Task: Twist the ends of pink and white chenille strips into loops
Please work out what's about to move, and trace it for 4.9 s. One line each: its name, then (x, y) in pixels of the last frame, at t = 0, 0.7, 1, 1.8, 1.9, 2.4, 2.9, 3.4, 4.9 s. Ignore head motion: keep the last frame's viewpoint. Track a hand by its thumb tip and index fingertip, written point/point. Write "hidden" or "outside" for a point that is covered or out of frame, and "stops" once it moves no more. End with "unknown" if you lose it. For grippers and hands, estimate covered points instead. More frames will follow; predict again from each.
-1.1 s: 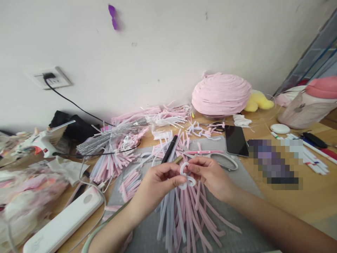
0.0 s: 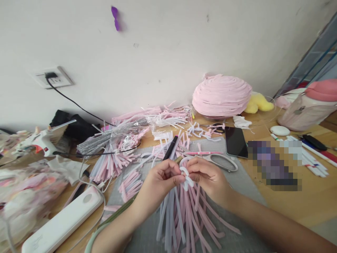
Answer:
white looped chenille strip: (186, 175) (181, 171) (186, 168) (183, 171) (182, 173) (184, 175) (186, 176) (188, 172) (184, 176)
left hand: (188, 176)/(180, 174) (186, 170)/(180, 174) (184, 169)/(184, 174) (183, 167)/(180, 172) (181, 165)/(182, 178) (184, 177)/(184, 184) (183, 182)/(184, 187) (187, 177)/(184, 181) (187, 177)/(185, 173)
right hand: (188, 175)/(184, 178) (189, 178)/(179, 170) (185, 172)/(185, 177) (185, 171)/(190, 178) (186, 173)/(187, 178) (186, 178)/(186, 180) (184, 171)/(189, 181) (189, 175)/(187, 177) (188, 165)/(184, 168)

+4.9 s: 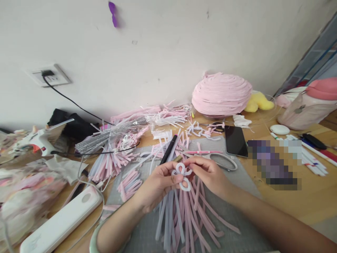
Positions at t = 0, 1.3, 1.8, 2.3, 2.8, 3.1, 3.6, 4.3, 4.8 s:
white looped chenille strip: (183, 176) (181, 172) (183, 173) (181, 169) (177, 167) (180, 168) (180, 171) (181, 165) (185, 168)
left hand: (186, 176)/(184, 173) (184, 170)/(178, 170) (181, 172)/(180, 174) (177, 169)/(174, 171) (180, 167)/(169, 167) (179, 170)/(168, 170) (181, 170)/(171, 170) (184, 172)/(176, 159) (180, 176)/(183, 170)
right hand: (188, 165)/(184, 167) (186, 173)/(182, 171) (186, 176)/(185, 168) (183, 173)/(183, 174) (185, 173)/(182, 178) (184, 176)/(185, 183) (182, 174)/(185, 181) (186, 169)/(185, 169) (183, 174)/(190, 181)

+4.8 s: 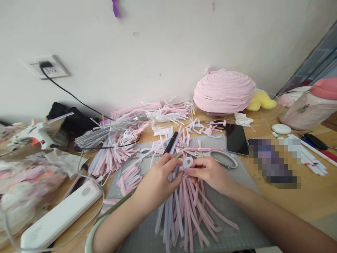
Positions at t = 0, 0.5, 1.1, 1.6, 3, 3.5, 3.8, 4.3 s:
left hand: (181, 172)/(184, 166) (174, 169)/(177, 169) (179, 175)/(180, 175) (185, 167)/(183, 165) (188, 170)/(185, 164) (183, 163)/(184, 165) (183, 163)/(182, 166) (183, 166)/(182, 171)
right hand: (184, 171)/(191, 178) (189, 168)/(185, 161) (188, 176)/(189, 178) (186, 168)/(187, 167) (188, 162)/(191, 160) (185, 166)/(187, 172) (185, 173)/(184, 173) (187, 176)/(184, 171)

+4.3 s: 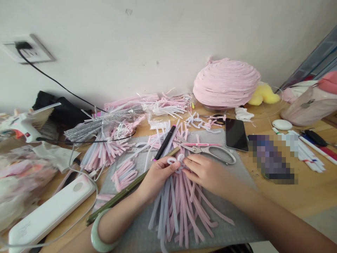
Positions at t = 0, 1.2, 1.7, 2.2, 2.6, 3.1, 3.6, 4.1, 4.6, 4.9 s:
white looped chenille strip: (176, 162) (183, 172) (184, 178) (182, 174) (183, 172) (184, 173) (179, 168) (181, 171) (179, 164) (178, 169)
left hand: (180, 163)/(179, 168) (185, 172)/(184, 177) (185, 175)/(190, 175) (185, 173)/(187, 177) (186, 171)/(186, 177) (188, 174)/(187, 180) (182, 166)/(181, 170) (185, 170)/(181, 174) (183, 167)/(182, 168) (184, 166)/(184, 170)
right hand: (184, 172)/(181, 168) (185, 162)/(187, 167) (185, 168)/(179, 166) (184, 164)/(180, 164) (187, 164)/(183, 169) (189, 168)/(191, 174) (182, 170)/(180, 165) (186, 169)/(189, 177) (184, 162)/(182, 163) (183, 168)/(187, 176)

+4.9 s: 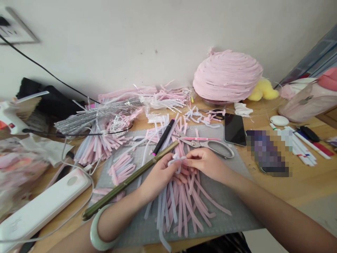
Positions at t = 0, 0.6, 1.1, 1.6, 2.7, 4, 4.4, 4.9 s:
left hand: (185, 160)/(184, 164) (180, 163)/(181, 169) (182, 165)/(183, 170) (183, 163)/(183, 169) (182, 164)/(182, 166) (181, 160)/(177, 159) (182, 164)/(177, 161) (178, 159)/(174, 159)
right hand: (182, 161)/(186, 169) (187, 164)/(179, 162) (187, 164)/(180, 166) (188, 165)/(183, 167) (182, 158)/(176, 158) (185, 153)/(185, 158) (185, 150)/(185, 161) (185, 160)/(179, 153)

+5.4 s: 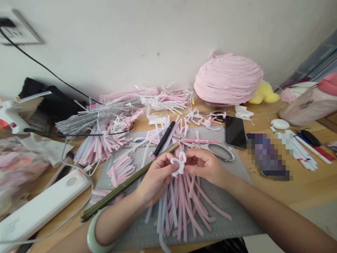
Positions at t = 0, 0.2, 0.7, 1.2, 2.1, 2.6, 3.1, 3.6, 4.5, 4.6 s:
white looped chenille strip: (179, 163) (180, 165) (185, 162) (185, 167) (184, 159) (176, 160) (180, 159) (179, 159) (179, 158) (181, 161)
left hand: (181, 164)/(175, 164) (183, 165)/(177, 165) (182, 172)/(180, 160) (181, 170)/(183, 170) (177, 165)/(176, 166) (182, 161)/(179, 161) (185, 163)/(181, 165) (178, 155)/(178, 161) (180, 160)/(178, 161) (182, 162)/(180, 163)
right hand: (184, 169)/(181, 164) (184, 171)/(183, 167) (190, 163)/(186, 162) (191, 169)/(183, 169) (185, 157)/(181, 159) (179, 164)/(177, 165) (183, 160)/(186, 167) (180, 161)/(174, 163) (177, 163)/(177, 156) (177, 163)/(180, 161)

